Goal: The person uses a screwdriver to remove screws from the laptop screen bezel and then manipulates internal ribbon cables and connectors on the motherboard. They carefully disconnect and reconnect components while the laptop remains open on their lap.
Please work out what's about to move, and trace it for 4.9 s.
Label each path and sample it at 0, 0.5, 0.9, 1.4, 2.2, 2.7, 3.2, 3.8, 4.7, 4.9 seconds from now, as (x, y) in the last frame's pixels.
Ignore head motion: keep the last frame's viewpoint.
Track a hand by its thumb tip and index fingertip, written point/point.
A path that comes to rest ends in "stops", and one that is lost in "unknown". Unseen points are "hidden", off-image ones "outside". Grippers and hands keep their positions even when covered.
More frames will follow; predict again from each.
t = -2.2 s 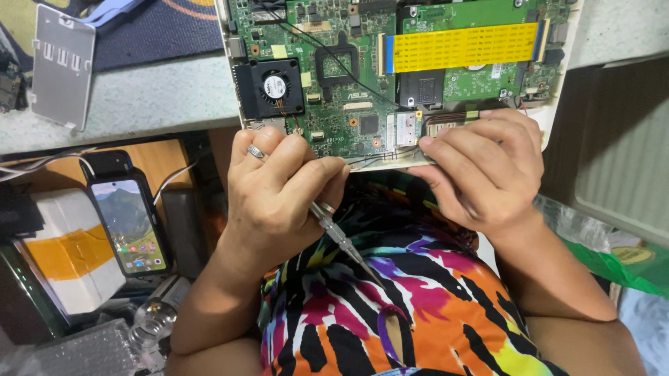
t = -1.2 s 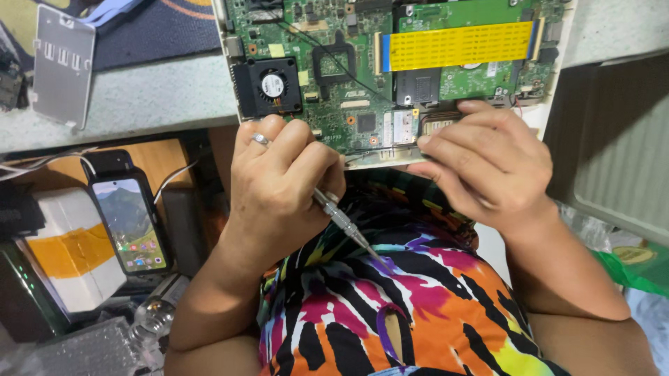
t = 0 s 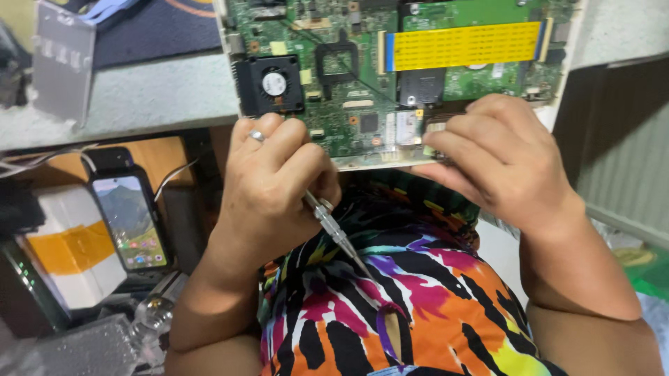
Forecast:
silver precision screwdriver: (332, 229) (338, 227) (337, 225) (347, 217) (342, 218) (345, 218) (339, 216) (247, 252) (327, 158) (362, 150)
opened white laptop with exposed motherboard: (396, 63) (391, 64) (390, 64) (387, 64) (385, 65) (386, 65) (379, 64) (400, 53) outside (386, 5)
thin black wire: (383, 151) (381, 151) (379, 152) (376, 148) (377, 150) (377, 147) (373, 147) (405, 163) (412, 93) (422, 77)
left hand: (330, 180)/(313, 184) (337, 169)/(325, 175) (338, 171)/(326, 174) (342, 151)/(325, 161) (339, 163)/(327, 169) (337, 153)/(323, 165) (328, 156)/(311, 168) (264, 166)/(244, 156) (346, 81)/(326, 73) (365, 78)/(376, 43)
right hand: (418, 167)/(434, 135) (415, 164)/(428, 131) (413, 164)/(420, 139) (406, 160)/(414, 139) (405, 160)/(419, 135) (407, 162)/(420, 136) (399, 161)/(417, 133) (410, 155)/(427, 139) (412, 108)/(433, 91) (422, 86)/(439, 84)

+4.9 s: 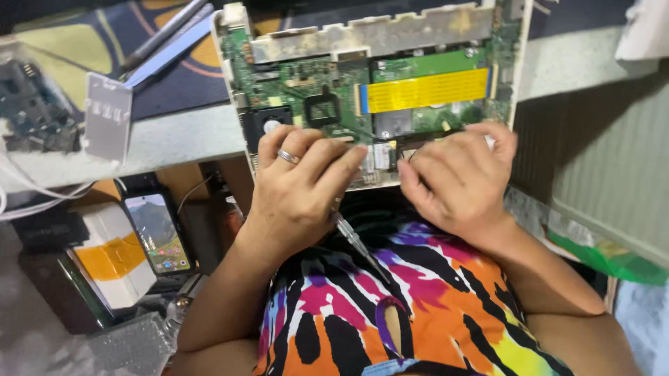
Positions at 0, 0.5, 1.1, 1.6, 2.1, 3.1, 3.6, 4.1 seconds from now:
silver precision screwdriver: (351, 236) (358, 214) (333, 215) (339, 218) (341, 219) (361, 218) (377, 219) (401, 208)
opened white laptop with exposed motherboard: (371, 98) (346, 99) (328, 84) stops
thin black wire: (403, 155) (395, 163) (397, 159) (405, 150) (407, 146) (420, 141) (428, 139) (429, 144)
left hand: (353, 172)/(360, 150) (353, 170)/(370, 136) (355, 165)/(354, 126) (363, 165)/(361, 139) (360, 166)/(359, 137) (377, 171)/(387, 142) (400, 176)/(412, 139) (407, 157)/(408, 135)
right hand: (404, 160)/(417, 163) (415, 163)/(424, 159) (423, 182)/(426, 165) (439, 164)/(446, 148) (439, 157)/(453, 143) (446, 140)/(456, 126) (443, 142)/(453, 132) (446, 145)/(456, 143)

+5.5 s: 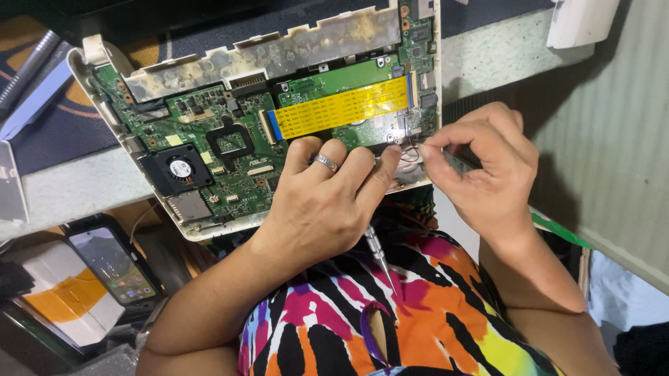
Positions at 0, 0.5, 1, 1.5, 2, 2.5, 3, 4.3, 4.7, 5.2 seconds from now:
silver precision screwdriver: (376, 249) (382, 247) (392, 237) (398, 239) (398, 242) (404, 238) (406, 238) (385, 251) (394, 251) (398, 255)
thin black wire: (411, 153) (406, 171) (407, 160) (408, 165) (412, 165) (410, 160) (408, 159) (406, 167) (401, 162) (406, 175)
left hand: (374, 186)/(389, 146) (395, 184)/(391, 169) (399, 167)/(390, 163) (404, 176)/(398, 163) (397, 175)/(396, 168) (394, 177)/(395, 161) (398, 181)/(398, 161) (398, 175)/(398, 161) (396, 174)/(395, 161) (400, 188)/(398, 167)
right hand: (425, 148)/(437, 144) (411, 178)/(424, 162) (412, 169)/(422, 151) (410, 172)/(423, 157) (414, 172)/(428, 156) (412, 173)/(426, 153) (409, 167)/(421, 150) (403, 159)/(411, 150) (403, 157)/(408, 153) (408, 179)/(412, 170)

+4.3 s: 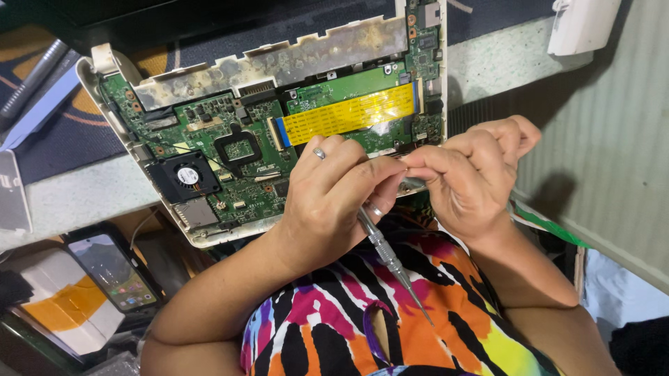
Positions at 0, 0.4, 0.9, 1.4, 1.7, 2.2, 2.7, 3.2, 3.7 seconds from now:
silver precision screwdriver: (386, 252) (394, 251) (398, 256) (378, 250) (374, 252) (376, 244) (382, 241) (393, 242) (401, 246)
thin black wire: (406, 169) (400, 164) (406, 177) (410, 168) (410, 167) (408, 161) (407, 151) (407, 156) (404, 160)
left hand: (398, 177)/(398, 162) (395, 177)/(395, 163) (400, 189)/(398, 169) (397, 173)/(403, 155) (404, 174)/(404, 157) (398, 161)/(393, 154) (392, 152)/(395, 135) (390, 176)/(399, 149) (391, 177)/(402, 150)
right hand: (402, 163)/(410, 153) (402, 160)/(407, 156) (407, 182)/(411, 173) (411, 167)/(413, 163) (410, 172)/(410, 165) (397, 170)/(410, 160) (409, 158)/(414, 154) (405, 166)/(411, 162) (402, 167)/(407, 163)

